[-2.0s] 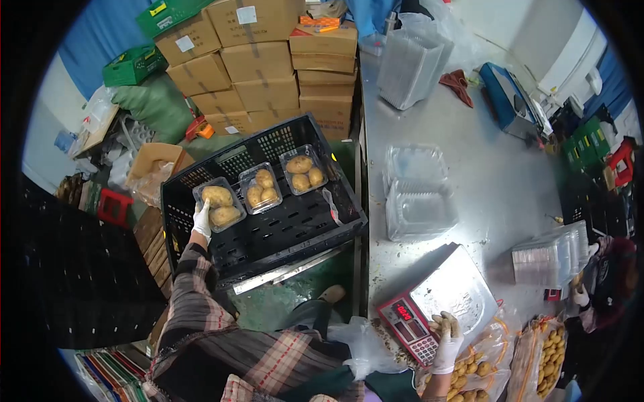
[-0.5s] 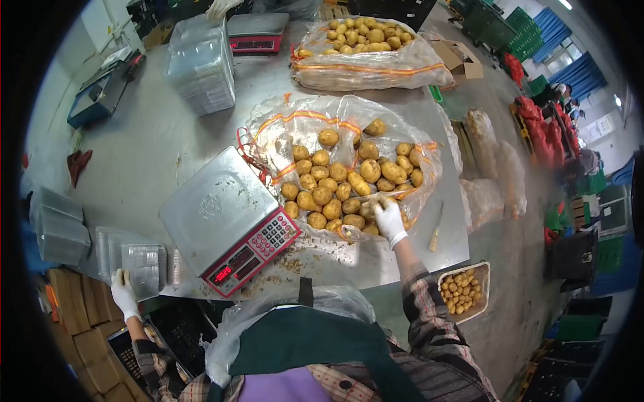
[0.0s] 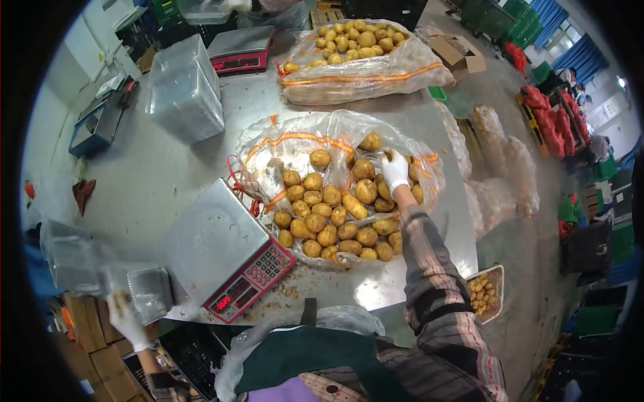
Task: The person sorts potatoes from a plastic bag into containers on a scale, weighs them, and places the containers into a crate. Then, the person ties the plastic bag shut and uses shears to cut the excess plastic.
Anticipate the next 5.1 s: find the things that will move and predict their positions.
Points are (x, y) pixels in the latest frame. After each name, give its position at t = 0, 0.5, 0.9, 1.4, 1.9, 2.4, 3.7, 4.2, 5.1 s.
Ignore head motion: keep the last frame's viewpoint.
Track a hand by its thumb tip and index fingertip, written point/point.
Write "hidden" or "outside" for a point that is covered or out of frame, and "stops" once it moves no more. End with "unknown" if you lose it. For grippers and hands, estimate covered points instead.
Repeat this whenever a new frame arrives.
clear plastic clamshell container: (106, 273) (207, 249) (209, 257) stops
large oval potato: (369, 142) (372, 136) (397, 174) (348, 219) (307, 245) (307, 261) (316, 290) (296, 300) (206, 267)
large yellow potato: hidden hidden hidden hidden hidden hidden (345, 233) (294, 249) (222, 244)
clear plastic potato bag with orange stripes: (340, 193) (340, 193) (340, 193) (340, 193) (340, 189) (348, 185) (319, 187) stops
left hand: (120, 292)/(122, 290) (246, 265)/(241, 245) (341, 214)/(336, 191) (339, 205)/(347, 202) (295, 223)/(311, 225) (296, 236)/(313, 241) (313, 262)/(321, 262) (280, 277)/(293, 272) (149, 281)/(147, 275)
right hand: (382, 156)/(385, 151) (366, 148)/(374, 132) (393, 188)/(408, 161) (371, 174)/(367, 172) (344, 159)/(347, 137) (379, 176)/(388, 153) (361, 214)/(332, 214) (279, 259)/(280, 226) (292, 174)/(292, 162)

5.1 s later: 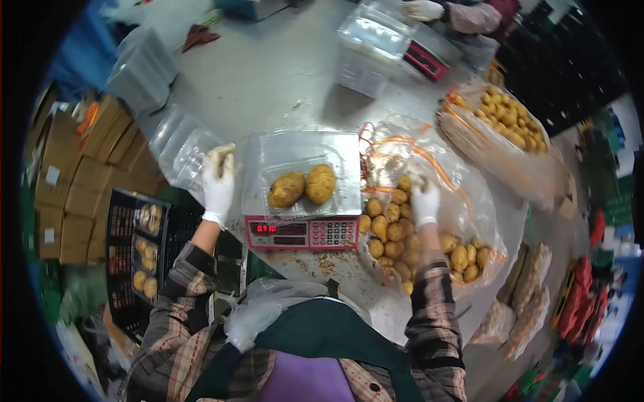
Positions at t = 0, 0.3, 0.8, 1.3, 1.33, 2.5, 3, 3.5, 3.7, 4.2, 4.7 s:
clear plastic clamshell container: (302, 181) (302, 181) (298, 180) (295, 190) (295, 190) (295, 190) (288, 197) (138, 224) (120, 280) (133, 314) (145, 313)
large oval potato: (286, 189) (286, 189) (286, 189) (286, 189) (286, 189) (286, 189) (282, 190) (136, 207) (115, 271) (129, 308) (142, 307)
large yellow potato: (320, 184) (320, 184) (320, 184) (320, 184) (320, 184) (320, 184) (316, 188) (158, 219) (131, 279) (140, 318) (154, 316)
small yellow potato: hidden hidden (379, 179) (297, 213) (297, 213) (297, 213) (291, 215) (133, 236) (117, 288) (128, 317) (142, 316)
left hand: (230, 157)/(231, 150) (188, 183)/(192, 180) (265, 194)/(265, 185) (194, 227)/(195, 228) (195, 232)/(196, 233) (242, 220)/(262, 222) (268, 226)/(265, 224) (140, 240)/(141, 231) (121, 285)/(118, 290) (134, 277)/(131, 276) (148, 315)/(160, 322)
right hand: (416, 184)/(422, 175) (428, 195)/(432, 186) (368, 200)/(383, 163) (342, 164)/(343, 151) (339, 162)/(341, 148) (340, 166)/(343, 149) (341, 215)/(342, 210) (192, 257)/(185, 243) (233, 228)/(233, 222) (239, 227)/(241, 223) (317, 237)/(320, 230)

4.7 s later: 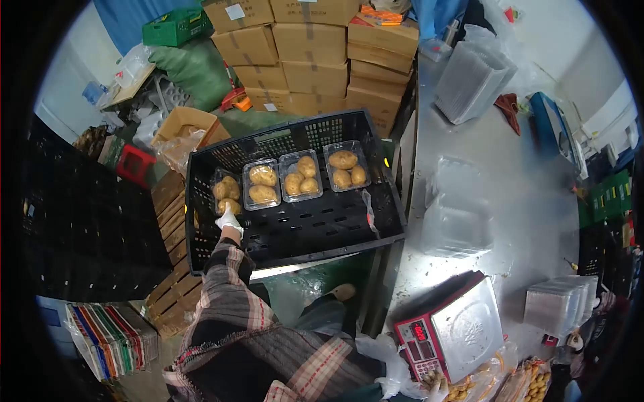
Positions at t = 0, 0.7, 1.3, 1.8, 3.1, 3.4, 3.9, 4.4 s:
large oval potato: (231, 187) (270, 183) hidden hidden hidden hidden hidden hidden
large yellow potato: (229, 206) (269, 204) hidden hidden hidden hidden hidden hidden
small yellow potato: (220, 190) (259, 191) hidden hidden hidden hidden hidden hidden
clear plastic clamshell container: hidden hidden (458, 216) (461, 221) (462, 220) (456, 208) (495, 286) (469, 330)
left hand: (226, 199)/(224, 211) (430, 217)/(439, 201) (462, 238)/(458, 236) (464, 246)/(463, 243) (470, 232)/(473, 226) (462, 216)/(463, 215) (498, 325)/(502, 323) outside
right hand: (437, 378)/(436, 372) (435, 351)/(435, 345) (409, 392)/(411, 387) (405, 397)/(407, 392) (398, 400)/(402, 396) outside outside outside

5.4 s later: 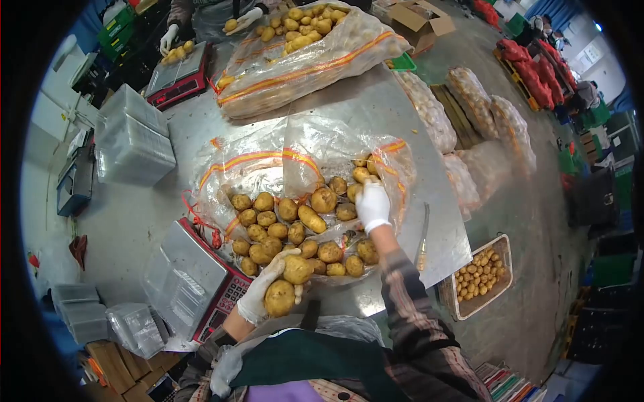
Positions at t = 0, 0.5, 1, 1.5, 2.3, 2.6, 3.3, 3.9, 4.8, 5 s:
round yellow potato: (279, 297) (266, 302) (261, 302) (246, 313) (188, 312) stops
round yellow potato: (296, 268) (280, 273) (269, 272) (251, 280) (178, 290) stops
yellow potato: hidden hidden (351, 196) (310, 216) (176, 285) stops
oval yellow potato: (362, 175) (366, 169) (354, 200) (333, 247) (188, 299) stops
brownish potato: hidden hidden hidden hidden hidden hidden hidden (273, 202) (174, 304) (178, 303)
left hand: (280, 261)/(297, 252) (260, 264)/(275, 255) (250, 269)/(263, 259) (223, 291)/(235, 275) (152, 326)/(149, 317) (158, 359)/(157, 353) (175, 317)/(156, 306) (184, 313)/(172, 295) (177, 311)/(168, 297) (178, 311)/(172, 299)
right hand: (358, 189)/(364, 175) (372, 156)/(365, 159) (350, 204)/(353, 190) (323, 202)/(286, 212) (183, 270)/(181, 265) (183, 243)/(185, 240) (188, 270)/(180, 258) (269, 202)/(272, 190) (174, 309)/(166, 292) (191, 303)/(175, 282)

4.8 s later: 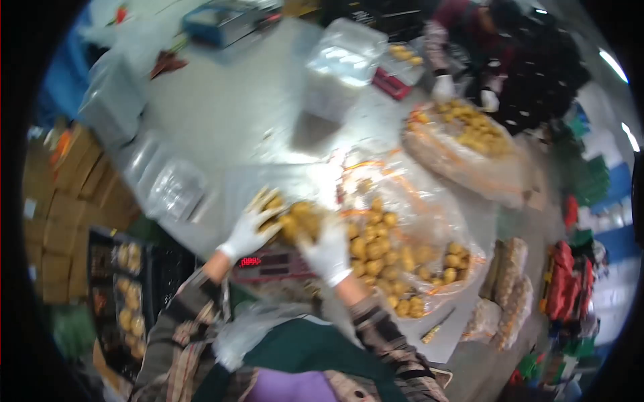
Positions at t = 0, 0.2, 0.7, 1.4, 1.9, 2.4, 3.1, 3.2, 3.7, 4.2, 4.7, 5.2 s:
clear plastic clamshell container: (287, 214) (287, 214) (286, 212) (282, 221) (266, 224) (123, 263) (123, 261) (123, 261) hidden hidden hidden hidden
round yellow potato: (261, 229) (261, 229) (261, 229) (261, 229) (248, 231) hidden hidden hidden hidden hidden hidden hidden
round yellow potato: (273, 204) (273, 204) (273, 204) (273, 204) (259, 199) (118, 233) hidden hidden hidden hidden hidden hidden
yellow potato: (301, 211) (301, 211) (301, 211) (301, 211) (283, 209) (125, 260) hidden hidden hidden hidden hidden hidden
oval yellow potato: (290, 227) (290, 227) (290, 227) (290, 227) (270, 227) (118, 271) hidden hidden hidden hidden hidden hidden
brownish potato: (310, 226) (309, 227) (307, 230) (304, 233) (295, 234) (133, 286) hidden hidden hidden hidden hidden hidden
clear plastic clamshell container: hidden hidden hidden hidden hidden hidden hidden (150, 183) (164, 179) (160, 178) (131, 138) (272, 206)
left hand: (279, 226)/(285, 209) (278, 227)/(287, 214) (282, 237)/(281, 209) (242, 240)/(240, 243) (229, 247)/(228, 235) (103, 271)/(108, 257) (130, 213)/(122, 205) (161, 194)/(157, 188) (161, 183)/(161, 185) (147, 175)/(143, 169) (138, 161)/(141, 155) (305, 257)/(314, 241)
right hand: (303, 229)/(314, 211) (303, 234)/(313, 209) (311, 196)/(331, 181) (312, 245)/(309, 249) (301, 251)/(305, 253) (243, 282)/(239, 271) (279, 271)/(275, 264) (278, 274)/(275, 268) (326, 287)/(322, 280) (349, 294)/(347, 288) (419, 307)/(428, 305) (436, 298)/(439, 296)

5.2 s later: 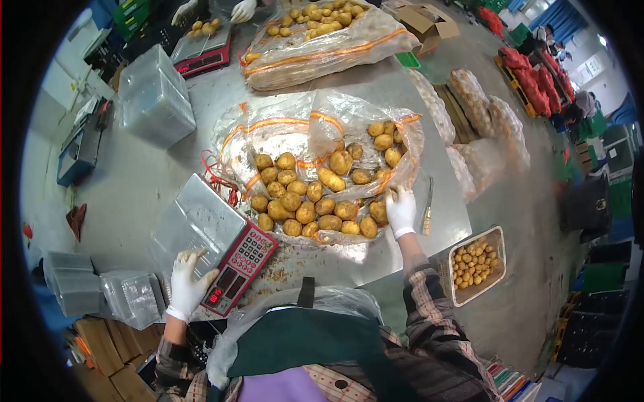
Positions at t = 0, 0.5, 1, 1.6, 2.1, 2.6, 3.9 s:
clear plastic potato bag with orange stripes: (317, 169) (327, 163) (345, 166) (337, 166) stops
large brownish potato: hidden hidden (412, 139) (428, 155) (525, 227) hidden hidden
round yellow potato: hidden hidden hidden (362, 114) (362, 126) (369, 137) (322, 255)
round yellow potato: hidden hidden hidden (387, 132) (387, 132) (382, 126) (323, 222)
round yellow potato: hidden hidden hidden (413, 138) (399, 147) (394, 154) hidden
yellow potato: hidden hidden (393, 163) (393, 163) (393, 163) (381, 172) hidden
left hand: (212, 270)/(205, 253) (370, 157)/(373, 150) (414, 116)/(406, 110) (367, 108)/(365, 113) (374, 123)/(372, 128) (379, 126)/(381, 121) (332, 240)/(318, 217)
right hand: (387, 193)/(389, 188) (405, 142)/(412, 133) (402, 140)/(418, 128) (434, 153)/(420, 148) (525, 235)/(517, 228) (382, 160)/(393, 146) (322, 222)/(317, 207)

